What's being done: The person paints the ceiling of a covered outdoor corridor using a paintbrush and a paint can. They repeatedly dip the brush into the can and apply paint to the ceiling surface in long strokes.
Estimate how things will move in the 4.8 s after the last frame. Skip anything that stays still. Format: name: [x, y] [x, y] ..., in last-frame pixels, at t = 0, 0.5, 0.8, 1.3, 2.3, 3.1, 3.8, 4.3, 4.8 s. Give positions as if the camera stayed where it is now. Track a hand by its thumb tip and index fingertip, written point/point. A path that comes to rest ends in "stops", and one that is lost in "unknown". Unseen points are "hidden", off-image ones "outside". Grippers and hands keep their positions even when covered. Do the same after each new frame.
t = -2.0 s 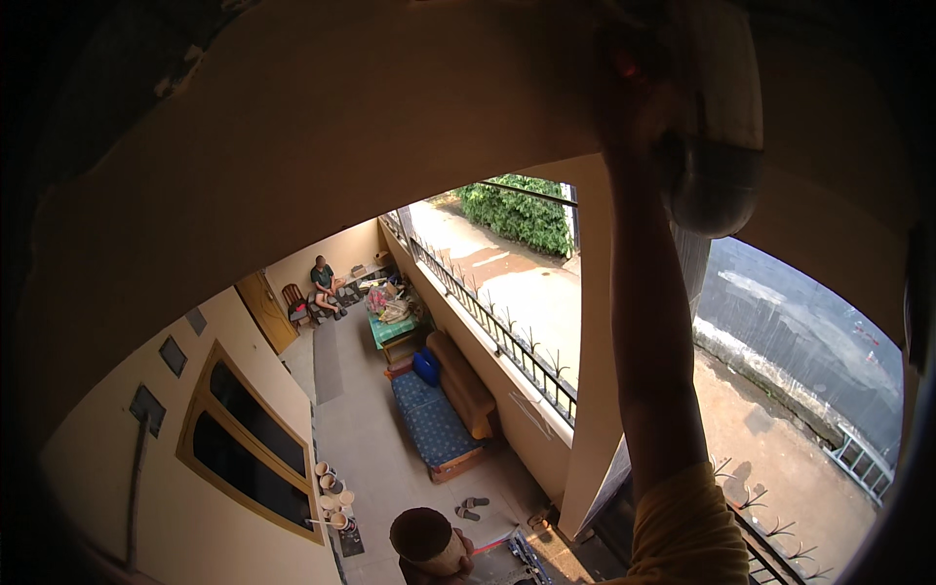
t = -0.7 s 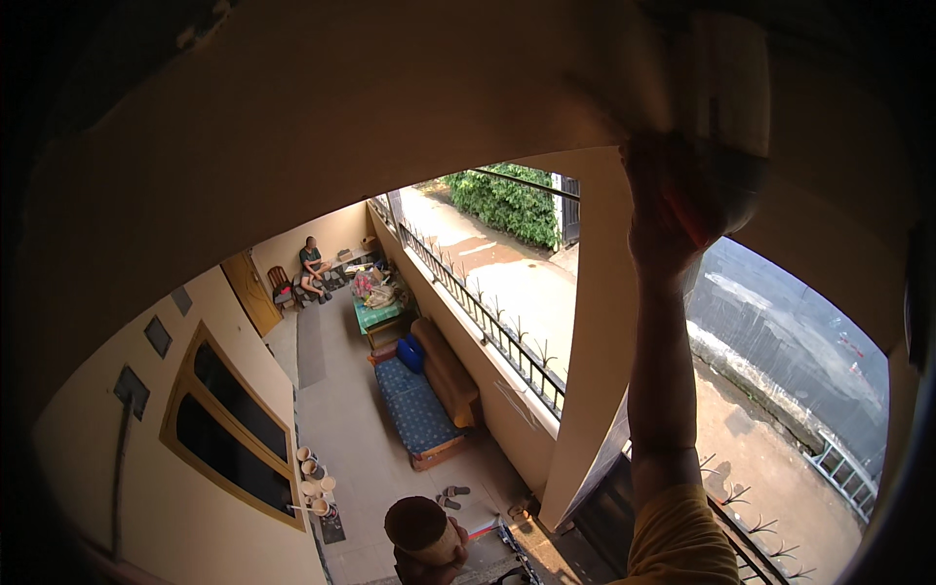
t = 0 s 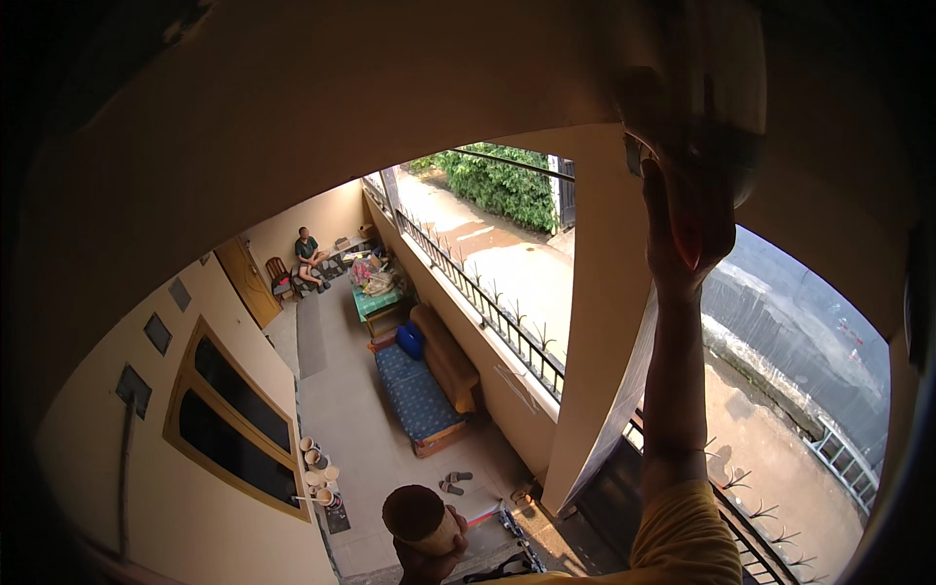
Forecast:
paintbrush with red-tipped handle: [670, 164] [639, 130] [633, 114] [641, 154] [664, 148] [664, 187] [643, 203] [641, 164] [660, 198]
right hand: [652, 174]/[665, 154] [611, 144]/[612, 128] [604, 121]/[608, 114] [618, 157]/[619, 158] [650, 143]/[665, 135] [644, 192]/[649, 184] [638, 213]/[653, 201] [643, 164]/[657, 164] [655, 200]/[671, 200]

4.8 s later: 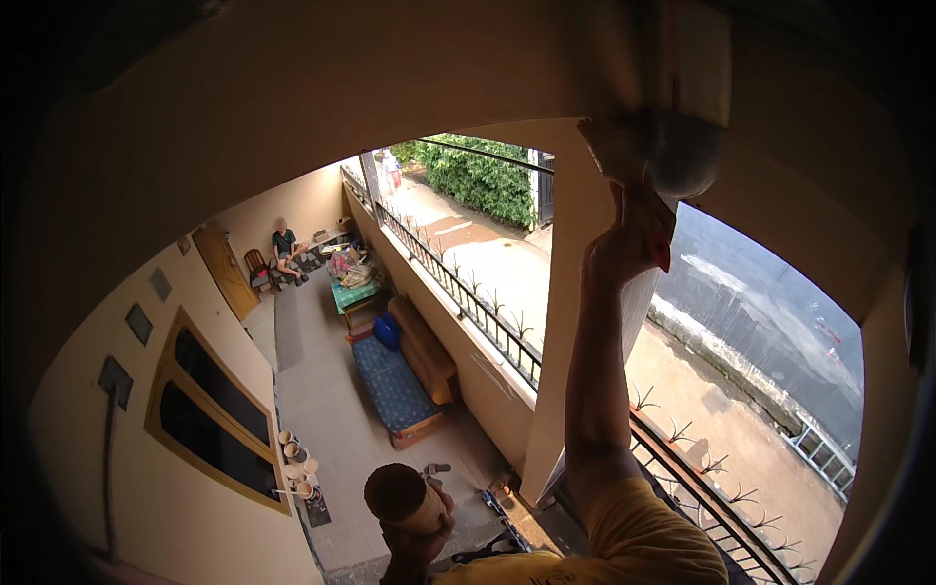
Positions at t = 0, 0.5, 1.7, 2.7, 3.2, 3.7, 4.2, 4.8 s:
paintbrush with red-tipped handle: [632, 183] [611, 167] [635, 66] [660, 73] [446, 264] [538, 435] [519, 446] [422, 477]
left hand: [386, 500]/[414, 482] [387, 501]/[413, 483] [381, 494]/[410, 478] [380, 497]/[406, 482] [385, 497]/[411, 482] [379, 496]/[406, 480] [376, 484]/[405, 465] [371, 490]/[403, 472]
right hand: [627, 185]/[643, 185] [602, 172]/[612, 169] [596, 84]/[599, 73] [632, 78]/[642, 69] [457, 305]/[456, 296] [583, 425]/[563, 428] [583, 444]/[568, 431] [443, 475]/[453, 459]

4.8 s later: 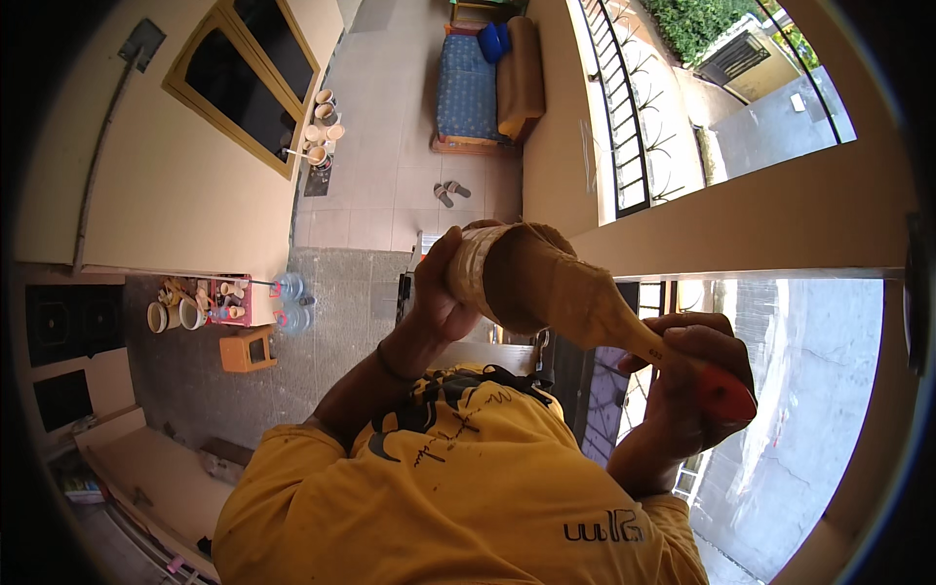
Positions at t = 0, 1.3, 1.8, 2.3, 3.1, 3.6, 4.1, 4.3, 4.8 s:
paintbrush with red-tipped handle: [614, 319] [590, 317] [582, 308] [623, 300] [628, 280] [614, 292] [613, 323] [628, 321] hidden
plastic paint cup: [506, 273] [515, 287] [517, 286] [514, 279] [508, 266] [509, 262] [536, 252] [542, 246] [515, 254]
left hand: [444, 228]/[502, 226] [450, 229]/[506, 229] [450, 228]/[506, 226] [457, 227]/[507, 227] [450, 225]/[499, 223] [456, 222]/[507, 222] [482, 215]/[538, 217] [505, 215]/[554, 216] [498, 222]/[537, 233]
right hand: [668, 358]/[676, 329] [603, 330]/[621, 314] [591, 317]/[610, 299] [662, 318]/[673, 292] [699, 297]/[688, 274] [657, 336]/[650, 308] [642, 365]/[665, 349] [649, 361]/[673, 358] unknown

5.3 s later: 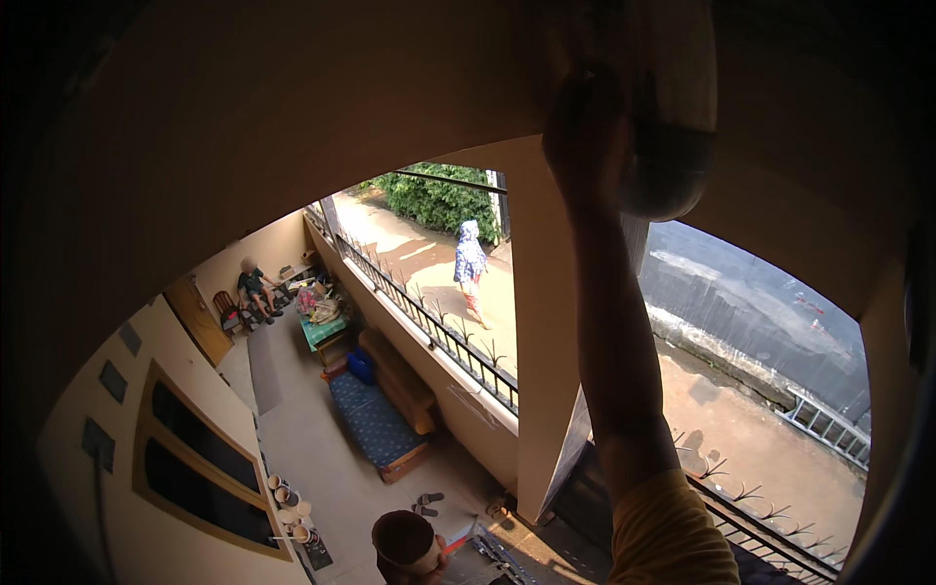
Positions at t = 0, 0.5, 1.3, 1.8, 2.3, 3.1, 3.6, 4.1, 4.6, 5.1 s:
paintbrush with red-tipped handle: [582, 61] [574, 65] [577, 59] [765, 282] [765, 135] hidden hidden hidden hidden hidden
plastic paint cup: [407, 543] [409, 542] [415, 542] [413, 546] [421, 543] [417, 538] [423, 532] [416, 533] [419, 529] [407, 531]
left hand: [377, 543]/[409, 524] [380, 543]/[410, 523] [385, 541]/[414, 526] [391, 545]/[420, 530] [393, 538]/[421, 522] [391, 536]/[420, 521] [398, 529]/[425, 513] [394, 530]/[419, 513] [393, 523]/[424, 508] [383, 529]/[413, 512]
right hand: [572, 87]/[573, 74] [564, 88]/[563, 72] [576, 99]/[577, 79] [759, 292]/[768, 255] [742, 121]/[740, 101] [715, 86]/[720, 67] [714, 76]/[718, 56] [703, 88]/[708, 69] [712, 80]/[716, 62] unknown

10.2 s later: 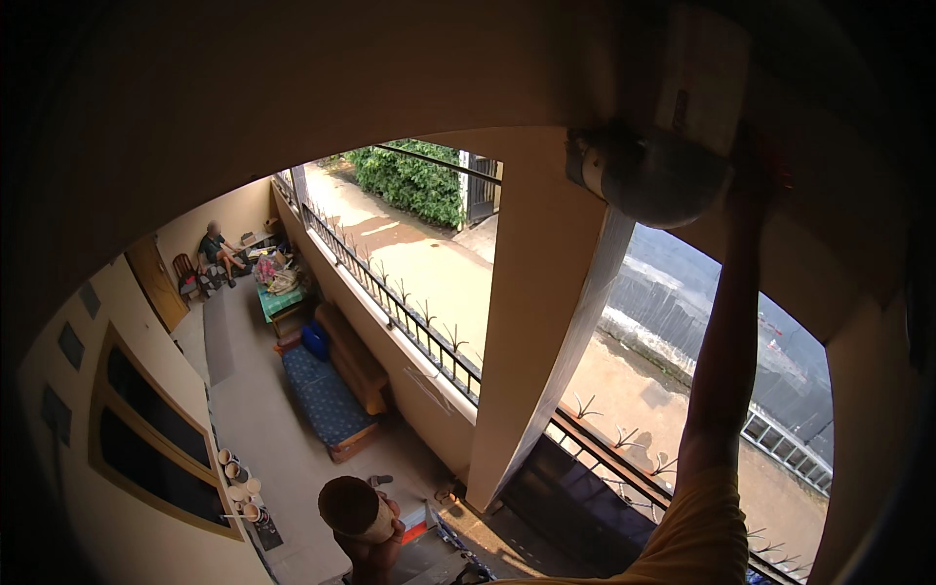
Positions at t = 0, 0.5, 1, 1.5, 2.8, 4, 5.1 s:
paintbrush with red-tipped handle: [758, 154] [664, 258] [434, 513] [381, 533] [435, 485] [380, 527] [437, 488]
plastic paint cup: [355, 510] [347, 523] [378, 531] [383, 533] [388, 526] [387, 535] [388, 525]
left hand: [339, 509]/[361, 491] [328, 522]/[351, 501] [335, 526]/[358, 505] [332, 527]/[357, 510] [341, 524]/[366, 507] stops
right hand: [737, 153]/[751, 141] [681, 311]/[691, 266] [463, 513]/[459, 489] [387, 540]/[376, 521] [458, 459]/[446, 464] [373, 527]/[377, 520] [457, 462]/[447, 466]

